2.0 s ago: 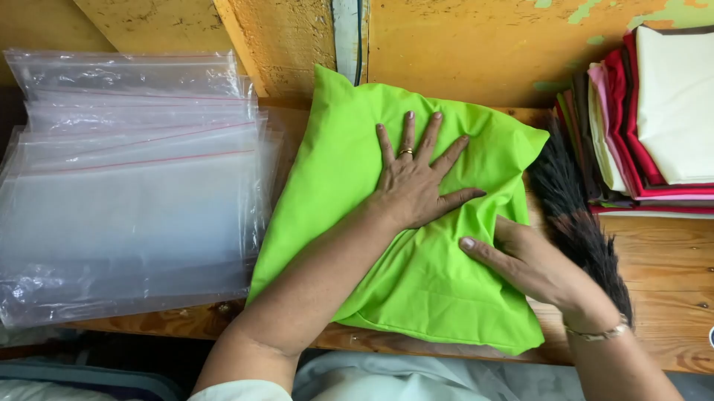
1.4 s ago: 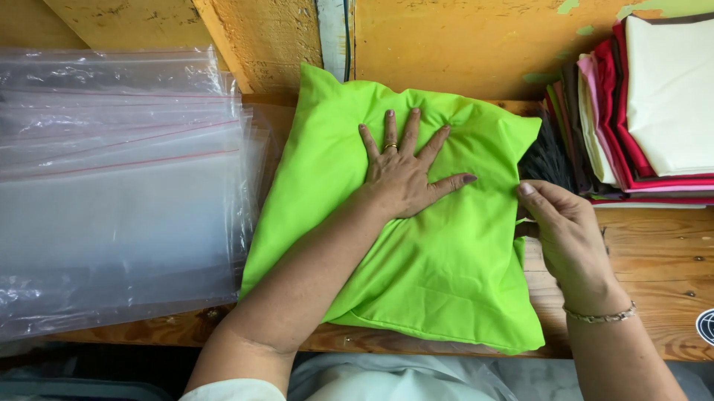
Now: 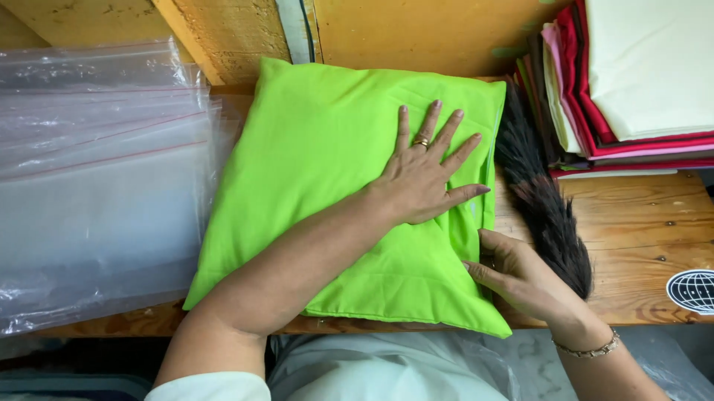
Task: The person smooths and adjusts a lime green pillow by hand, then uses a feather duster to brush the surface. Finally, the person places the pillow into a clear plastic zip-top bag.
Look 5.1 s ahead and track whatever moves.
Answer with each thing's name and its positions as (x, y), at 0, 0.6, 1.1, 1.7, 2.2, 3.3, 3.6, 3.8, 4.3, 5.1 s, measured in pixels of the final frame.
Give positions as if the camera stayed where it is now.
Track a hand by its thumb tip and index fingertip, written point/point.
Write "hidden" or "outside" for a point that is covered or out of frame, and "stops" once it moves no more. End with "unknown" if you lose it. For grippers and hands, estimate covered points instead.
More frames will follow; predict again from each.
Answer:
lime green pillow: (357, 195) (358, 186) (356, 188) (351, 181) (361, 192) (343, 180) (346, 176) (345, 179) (346, 190) (353, 215)
left hand: (489, 188)/(479, 138) (463, 153)/(459, 105) (464, 149)/(469, 109) (466, 149)/(455, 98) (486, 172)/(479, 134) (464, 248)/(441, 247) (471, 258)/(435, 255) (470, 266)/(437, 265) (460, 266)/(444, 301) outside
right hand: (448, 265)/(442, 252) (442, 235)/(443, 242) (454, 222)/(456, 238) (453, 264)/(434, 232) (505, 265)/(513, 276) (480, 242)/(482, 232) (488, 238)/(484, 237) (483, 248)/(489, 252) (494, 301)/(501, 304) (514, 177)/(521, 184)

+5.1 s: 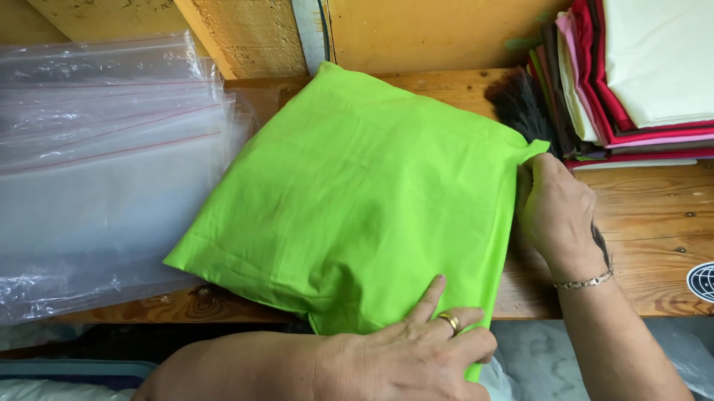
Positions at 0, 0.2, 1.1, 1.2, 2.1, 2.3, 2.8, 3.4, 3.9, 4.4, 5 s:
lime green pillow: (366, 206) (357, 209) (413, 183) (427, 199) (431, 209) (443, 204) (427, 215) (401, 198) (436, 195) (418, 182) (402, 182)
left hand: outside/(472, 393) outside (449, 316)/(436, 233) (449, 314)/(468, 243) (403, 172)/(397, 147) (414, 170)/(399, 140) (394, 156)/(362, 133) (373, 183)/(330, 171) (427, 234)/(420, 208) (400, 194)/(392, 154) (382, 250)/(391, 188)
right hand: (528, 169)/(534, 176) (552, 151)/(563, 164) (492, 64)/(479, 56) (489, 43)/(482, 13) (400, 184)/(413, 142) (451, 135)/(476, 104) (473, 190)/(516, 125) (471, 137)/(489, 81) (458, 159)/(465, 121) (450, 157)/(468, 121) (503, 260)/(468, 211)

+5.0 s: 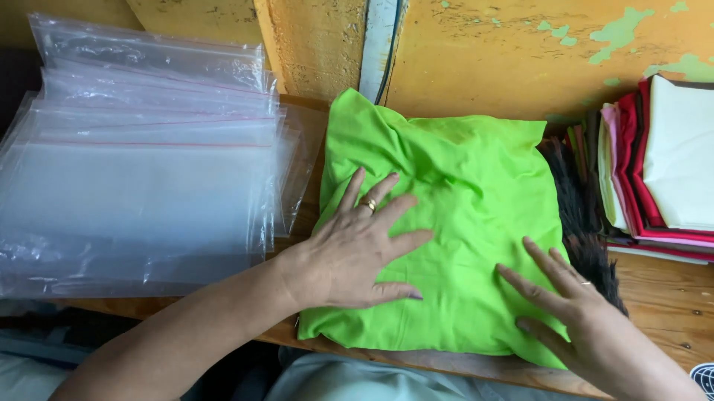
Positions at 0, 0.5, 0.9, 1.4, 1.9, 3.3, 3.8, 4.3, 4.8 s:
lime green pillow: (441, 232) (446, 204) (455, 229) (454, 192) (435, 256) (428, 250) (491, 225) (444, 219) (449, 268)
left hand: (419, 298)/(433, 237) (420, 237)/(425, 237) (419, 304)/(427, 237) (429, 257)/(424, 236) (454, 237)/(440, 185) (402, 165)/(376, 129) (419, 213)/(372, 234) (452, 234)/(444, 177) (439, 225)/(428, 174)
right hand: (525, 325)/(499, 271) (483, 264)/(470, 247) (522, 330)/(506, 247) (473, 245)/(448, 205) (478, 263)/(484, 190) (546, 220)/(562, 159) (610, 174)/(600, 138) (460, 238)/(459, 188) (550, 278)/(568, 218)

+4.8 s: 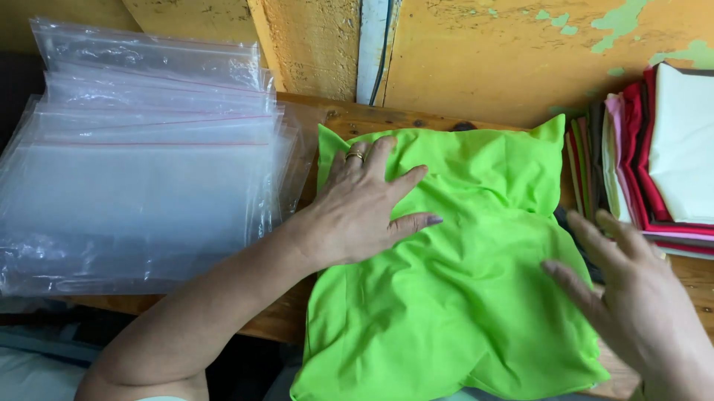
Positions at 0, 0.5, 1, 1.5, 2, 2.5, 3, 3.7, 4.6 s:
lime green pillow: (446, 262) (459, 247) (454, 257) (454, 242) (465, 213) (471, 175) (460, 221) (446, 235) (462, 207)
left hand: (436, 218)/(426, 167) (462, 258)/(436, 231) (446, 249)/(447, 175) (447, 267)/(436, 181) (415, 213)/(453, 190) (398, 260)/(425, 253) (421, 266)/(433, 157) (429, 215)/(430, 149) (446, 238)/(425, 197)
right hand: (551, 272)/(570, 211) (533, 234)/(521, 206) (482, 275)/(489, 206) (524, 321)/(521, 244) (518, 281)/(518, 233) (473, 286)/(474, 272) (500, 278)/(517, 167) (490, 318)/(493, 251) (471, 209)/(477, 173)

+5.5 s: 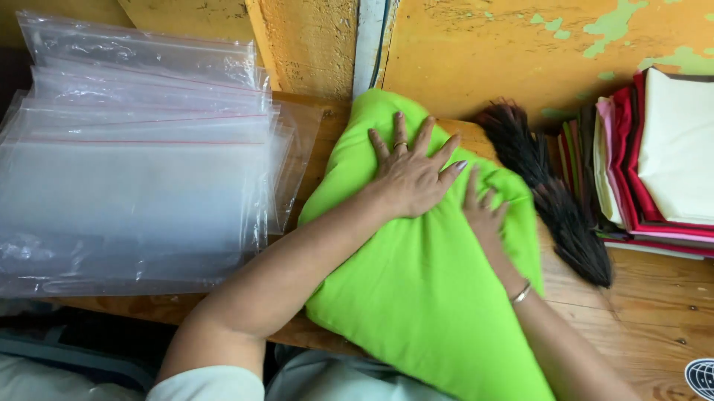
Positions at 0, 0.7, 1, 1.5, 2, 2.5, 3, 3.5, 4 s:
lime green pillow: (430, 256) (434, 253) (426, 253) (433, 263) (455, 242) (471, 236) (458, 251) stops
left hand: (462, 164)/(456, 141) (434, 209)/(429, 173) (432, 217)/(426, 177) (419, 175)/(407, 167) (452, 215)/(437, 159) (456, 242)/(437, 221) (469, 242)/(461, 249) (471, 244)/(451, 243) (488, 251)/(478, 249)
right hand: (477, 208)/(464, 177) (451, 192)/(452, 158) (406, 264)/(405, 208) (511, 296)/(538, 250) (533, 267)/(554, 214) (500, 255)/(497, 229) (525, 213)/(533, 186) (496, 258)/(498, 255) (485, 266)/(496, 255)

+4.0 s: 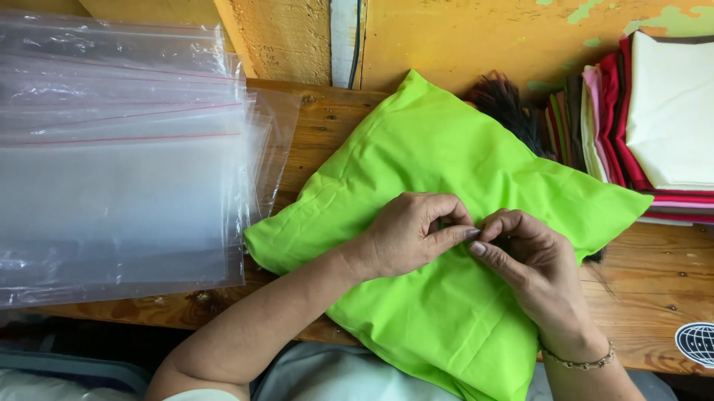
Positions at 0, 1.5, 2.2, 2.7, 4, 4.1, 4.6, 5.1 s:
lime green pillow: (446, 234) (432, 207) (407, 208) (409, 222) (404, 254) (406, 255) (420, 237) (423, 232)
left hand: (475, 234)/(465, 232) (371, 163)/(352, 151) (419, 200)/(408, 164) (413, 177)/(392, 129) (399, 178)/(398, 160) (400, 179)/(396, 167) (439, 206)/(426, 155) (441, 213)/(436, 176)
right hand: (473, 249)/(483, 237) (561, 185)/(573, 147) (437, 193)/(444, 149) (457, 263)/(471, 198) (422, 182)/(432, 144) (428, 192)/(426, 164) (437, 301)/(457, 208) (429, 270)/(445, 212)

